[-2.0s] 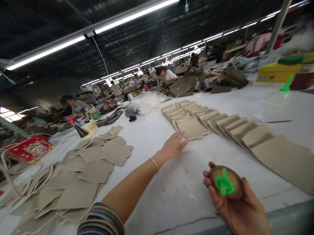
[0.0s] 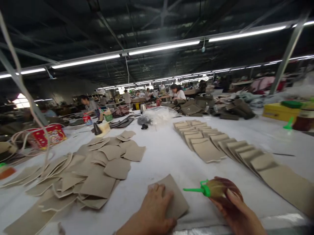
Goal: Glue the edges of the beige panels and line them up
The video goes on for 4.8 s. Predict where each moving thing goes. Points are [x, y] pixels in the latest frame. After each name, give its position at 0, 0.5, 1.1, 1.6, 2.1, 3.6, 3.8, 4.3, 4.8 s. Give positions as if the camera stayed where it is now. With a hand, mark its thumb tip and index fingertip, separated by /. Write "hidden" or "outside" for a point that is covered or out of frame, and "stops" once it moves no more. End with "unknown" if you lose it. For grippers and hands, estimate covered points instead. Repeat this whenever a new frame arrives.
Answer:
glue bottle with green nozzle: [222, 191] [221, 195] [211, 190] [203, 187] [204, 189] [204, 215] [206, 210] [206, 194] [206, 191]
beige panel: [169, 198] [160, 193] [159, 190] stops
left hand: [172, 220]/[172, 194] [171, 206]/[170, 196] [168, 190]/[175, 187] [169, 191]/[176, 189] [171, 194]/[175, 187] [170, 193]/[174, 185] [170, 193]/[174, 185] [170, 192]/[176, 185] [170, 191]/[177, 186]
right hand: [228, 188]/[221, 180] [220, 192]/[220, 181] [207, 192]/[214, 177] [197, 189]/[203, 174] [199, 190]/[205, 176] [202, 216]/[205, 196] [203, 213]/[206, 194] [204, 197]/[210, 182] [203, 193]/[209, 179]

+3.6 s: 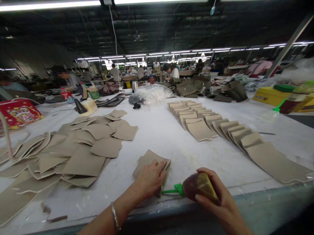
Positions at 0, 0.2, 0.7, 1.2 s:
glue bottle with green nozzle: [198, 188] [199, 183] [201, 169] [201, 167]
right hand: [197, 190]/[200, 171] [197, 186]/[201, 170] [199, 173]/[205, 159] [198, 169]/[205, 156]

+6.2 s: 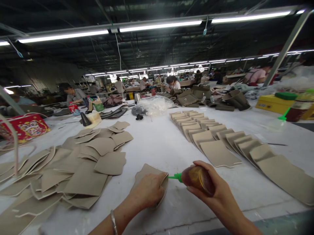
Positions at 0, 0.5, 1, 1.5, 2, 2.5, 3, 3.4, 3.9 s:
glue bottle with green nozzle: [196, 179] [195, 177] [198, 183] [198, 192] [197, 199] [198, 177] [198, 179] [199, 179] [200, 185]
right hand: [190, 182]/[195, 164] [190, 182]/[193, 166] [193, 183]/[196, 167] [195, 195]/[195, 176] [195, 202]/[195, 181] [195, 183]/[199, 168] [195, 180]/[200, 166] [195, 180]/[200, 166] [197, 185]/[201, 172]

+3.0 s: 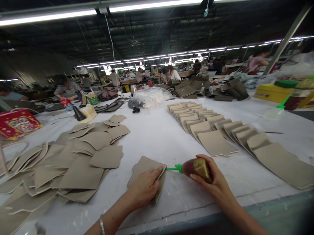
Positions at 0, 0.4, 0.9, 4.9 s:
beige panel: [147, 176] [147, 175] [147, 176] [211, 143]
left hand: [158, 179]/[164, 167] [157, 178]/[164, 167] [157, 180]/[164, 167] [127, 132]/[123, 130]

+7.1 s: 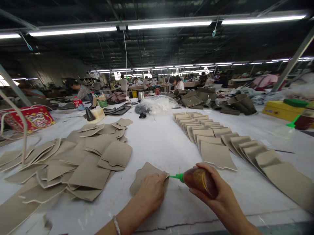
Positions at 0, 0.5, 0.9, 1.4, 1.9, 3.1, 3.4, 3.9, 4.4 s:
glue bottle with green nozzle: [199, 180] [198, 180] [200, 182] [198, 190] [199, 194] [200, 198] [201, 199] [197, 206] [200, 180]
right hand: [193, 183]/[197, 166] [193, 184]/[198, 168] [195, 183]/[199, 168] [195, 189]/[198, 173] [196, 198]/[199, 180] [198, 200]/[202, 181] [199, 202]/[201, 182] [196, 211]/[198, 188] [197, 183]/[202, 169]

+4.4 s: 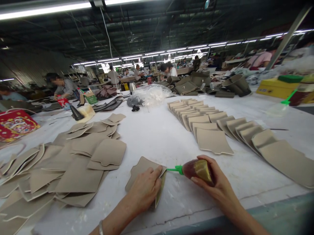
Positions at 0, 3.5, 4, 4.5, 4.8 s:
glue bottle with green nozzle: [197, 171] hidden [232, 189] [210, 180] [196, 174]
beige panel: [146, 178] [220, 140] stops
beige panel: [109, 152] [149, 189] [147, 189] [144, 183] [144, 180]
left hand: [158, 177]/[163, 168] [151, 164]/[157, 163] [163, 193]/[162, 179] [155, 177]/[162, 178] [158, 175]/[163, 174]

